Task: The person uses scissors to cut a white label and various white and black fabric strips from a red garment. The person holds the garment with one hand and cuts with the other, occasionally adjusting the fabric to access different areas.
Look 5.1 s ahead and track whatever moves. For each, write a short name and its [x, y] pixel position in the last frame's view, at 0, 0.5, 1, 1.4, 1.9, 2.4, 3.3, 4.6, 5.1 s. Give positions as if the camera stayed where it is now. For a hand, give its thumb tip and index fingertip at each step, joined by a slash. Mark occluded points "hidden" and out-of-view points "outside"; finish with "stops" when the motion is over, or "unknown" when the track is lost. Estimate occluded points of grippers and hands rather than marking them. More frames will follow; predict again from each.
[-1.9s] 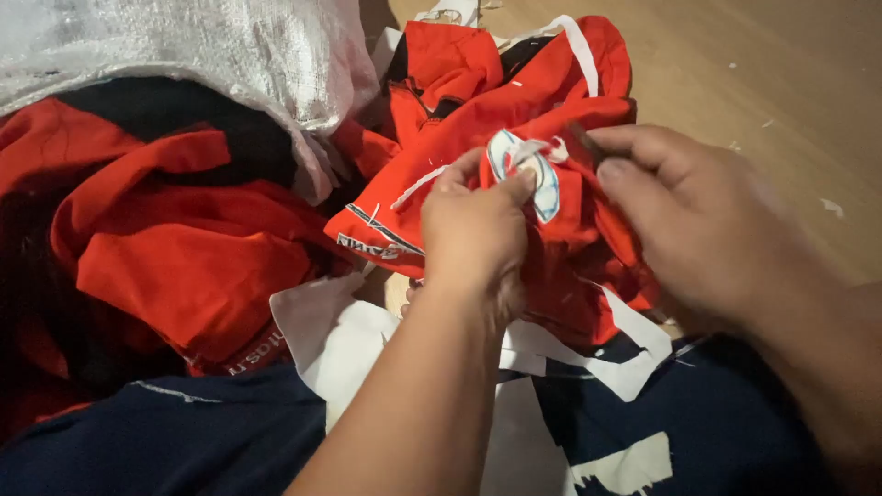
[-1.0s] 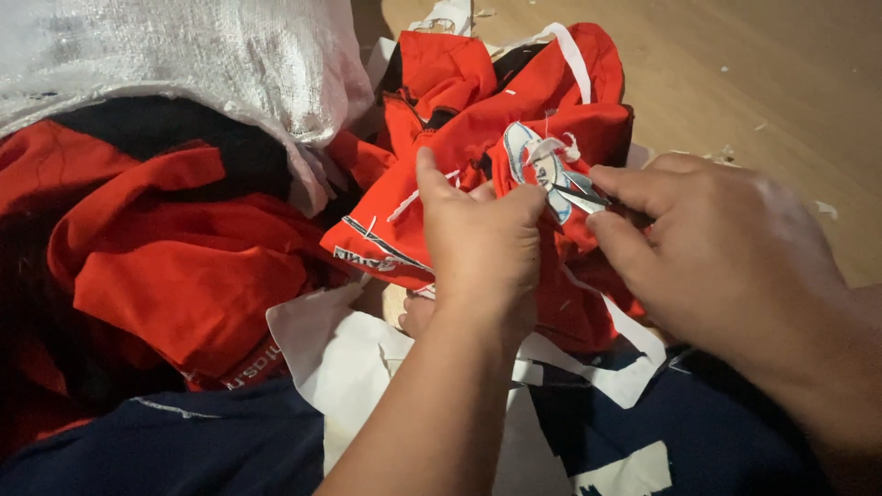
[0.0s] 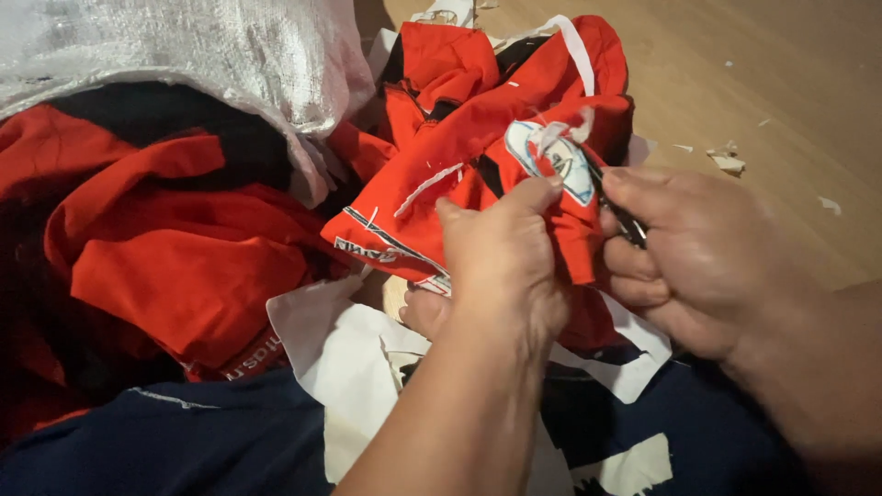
black thread snips: [615, 207] [628, 223] [622, 230] [625, 225] [630, 199] [640, 160] [632, 156] [638, 161] [648, 158]
small white backing scrap: [565, 132] [565, 132] [565, 132] [565, 132] [565, 132] [569, 164] [562, 169] [562, 182] hidden
left hand: [551, 185]/[452, 189] [541, 165]/[473, 159] [554, 185]/[484, 160] [557, 176]/[478, 164] [554, 177]/[439, 139] [569, 191]/[454, 157] [539, 178]/[510, 147] [560, 172]/[507, 125] [533, 201]/[434, 170]
right hand: [602, 181]/[596, 197] [617, 177]/[615, 202] [608, 184]/[599, 207] [614, 181]/[607, 202] [617, 164]/[620, 201] [576, 190]/[588, 169] [576, 186]/[583, 166] [580, 191]/[606, 161] [579, 194]/[624, 179]

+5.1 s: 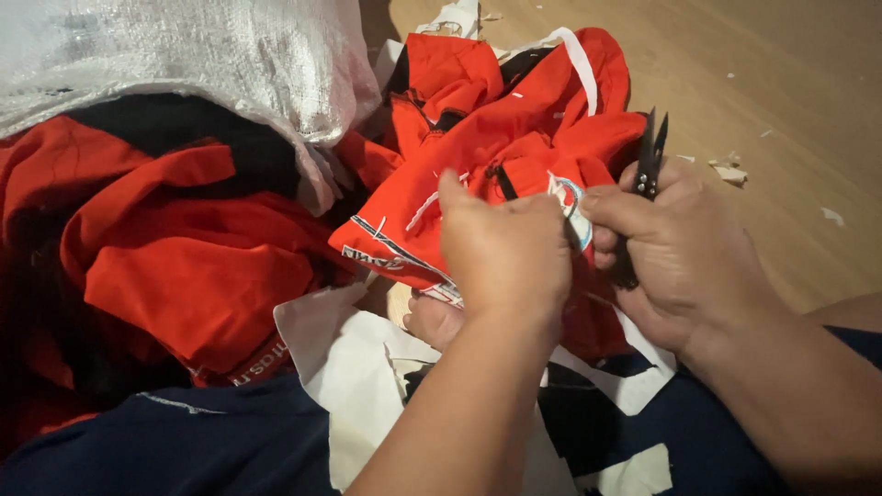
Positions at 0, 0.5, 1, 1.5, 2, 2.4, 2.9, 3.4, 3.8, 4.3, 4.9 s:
red garment with embroidered logo: [521, 176] [519, 174] [521, 174] [518, 175] [515, 166] [524, 170] [519, 161] [521, 181] [522, 193] stops
black thread snips: [648, 168] [644, 167] [670, 170] [620, 179] [654, 141] [682, 134] [691, 136] [664, 150] [629, 127] [653, 224] [657, 222]
small white backing scrap: hidden hidden hidden hidden [584, 171] [488, 168] [515, 176] [544, 184] [536, 183] [525, 180] [512, 178]
left hand: [534, 210]/[437, 179] [594, 183]/[578, 193] [547, 185]/[572, 222] [554, 197]/[584, 203] [580, 166]/[585, 190] [492, 162]/[497, 177] [572, 143]/[528, 179] [563, 183]/[563, 161] [540, 161]/[537, 146] [536, 162]/[546, 133] [572, 183]/[559, 112]
right hand: [579, 202]/[624, 189] [588, 204]/[610, 178] [590, 196]/[639, 185] [559, 202]/[589, 179] [611, 194]/[634, 167] [651, 170]/[676, 154] [616, 156]/[652, 142] [606, 152]/[606, 148] [677, 202]/[664, 213] [647, 191]/[650, 262] [641, 178]/[602, 237]

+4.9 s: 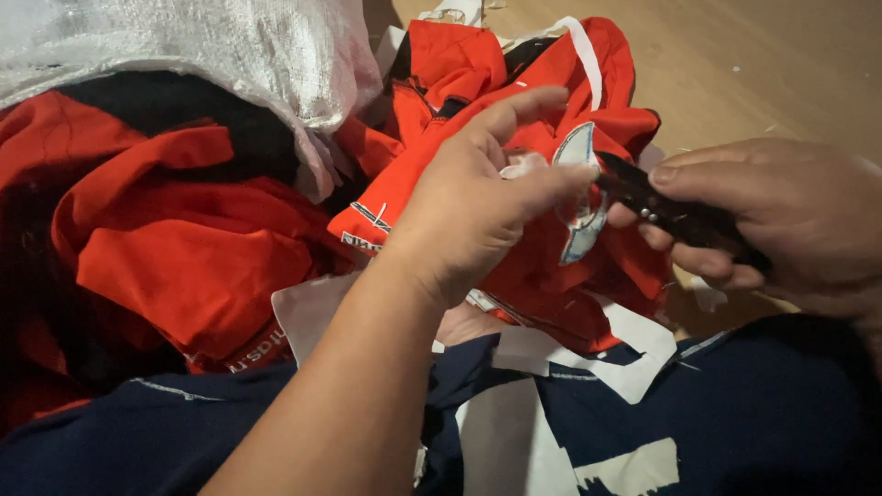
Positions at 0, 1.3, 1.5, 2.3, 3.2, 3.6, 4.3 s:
black thread snips: [668, 214] [622, 200] [616, 194] [618, 193] [628, 172] [630, 167] [639, 161]
small white backing scrap: [524, 165] [507, 156] [503, 151] [504, 156] [500, 148] [502, 144] [517, 138]
left hand: [589, 169]/[575, 98] [550, 168]/[533, 93] [547, 165]/[524, 92] [549, 172]/[511, 105] [550, 148]/[514, 93] [554, 146]/[509, 85] [565, 148]/[531, 64]
right hand: [654, 169]/[612, 229] [639, 205]/[623, 212] [634, 211]/[626, 197] [619, 207]/[616, 186] [628, 191]/[634, 158] [634, 181]/[642, 150] [642, 178]/[647, 141]

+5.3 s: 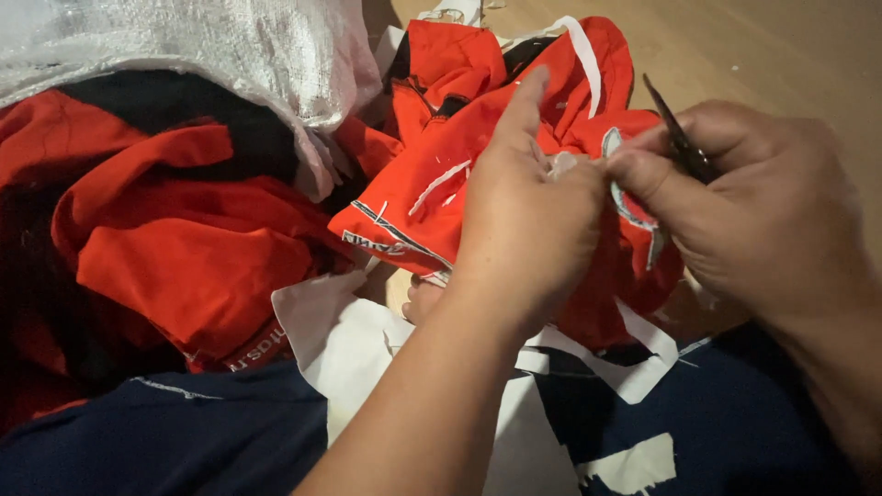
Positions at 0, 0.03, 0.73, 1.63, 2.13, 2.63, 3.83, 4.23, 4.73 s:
black thread snips: [682, 141] [682, 138] [623, 172] [615, 163] [612, 159] [633, 156] [628, 158] [628, 161] [690, 178]
small white backing scrap: [564, 165] [565, 166] [499, 174] [498, 152] [501, 156] [530, 163] [531, 175] [540, 179] [590, 183]
left hand: [593, 167]/[538, 76] [594, 169]/[542, 71] [548, 148]/[479, 135] [551, 128]/[496, 99] [551, 136]/[495, 99] [575, 132]/[515, 112] [575, 144]/[527, 122] [580, 144]/[525, 125] [637, 167]/[574, 139]
right hand: [624, 154]/[635, 156] [629, 154]/[644, 166] [647, 162]/[628, 199] [639, 174]/[623, 168] [638, 171]/[635, 176] [663, 167]/[664, 181] [640, 172]/[642, 159] [644, 170]/[643, 169] [685, 189]/[698, 165]

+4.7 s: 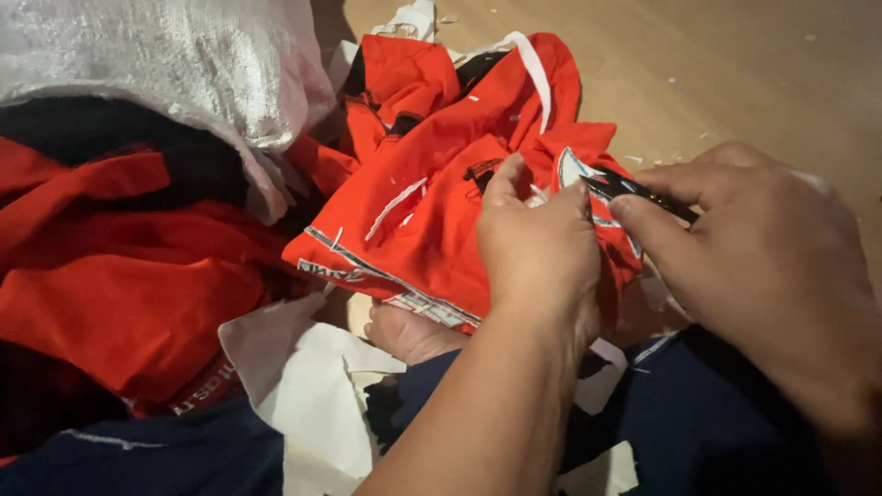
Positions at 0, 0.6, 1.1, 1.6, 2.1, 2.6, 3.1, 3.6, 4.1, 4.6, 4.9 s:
black thread snips: [627, 193] [635, 179] [640, 177] [640, 181] [638, 182] [637, 187] [626, 182] [623, 185] [625, 195] stops
small white backing scrap: [537, 198] [547, 204] [557, 208] [556, 205] [558, 208] [551, 209] [553, 213] [552, 216] [527, 210] stops
left hand: [578, 184]/[521, 156] [591, 175]/[523, 158] [598, 177]/[538, 158] [600, 178]/[550, 146] [599, 182]/[552, 148] [592, 183]/[546, 147] [597, 189]/[552, 153] [593, 189]/[554, 156] [574, 176]/[520, 156] stops
right hand: [623, 204]/[635, 179] [657, 197]/[661, 190] [658, 195]/[667, 187] [659, 195]/[667, 193] [660, 194]/[666, 194] [658, 194]/[667, 197] [641, 200]/[647, 194] [642, 201]/[647, 200] [644, 212]/[654, 204] [642, 210]/[652, 192] [642, 210]/[651, 191]

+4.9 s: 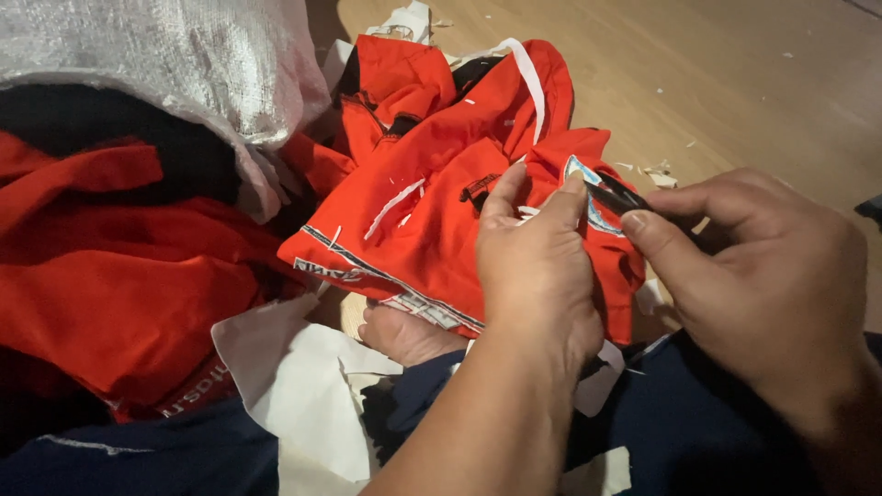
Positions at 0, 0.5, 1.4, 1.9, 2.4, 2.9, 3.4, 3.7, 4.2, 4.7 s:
black thread snips: [619, 198] [619, 190] [619, 193] [619, 193] [637, 203] [582, 117] [581, 126] [607, 122] [562, 157] [577, 144]
small white backing scrap: [528, 212] [534, 214] [541, 218] [540, 218] [535, 216] [468, 160] [402, 188] stops
left hand: [574, 175]/[521, 163] [582, 177]/[528, 164] [587, 180]/[536, 161] [584, 181]/[536, 164] [581, 179]/[536, 164] [529, 160]/[505, 172] [485, 170]/[502, 172] [491, 176]/[482, 190] [482, 175]/[471, 192] [498, 178]/[495, 189]
right hand: [639, 214]/[649, 195] [639, 207]/[647, 191] [643, 203]/[646, 202] [634, 207]/[645, 201] [652, 195]/[648, 226] [539, 140]/[587, 159] [532, 159]/[548, 147] [557, 155]/[562, 143] [530, 184]/[535, 184] [537, 170]/[550, 162]

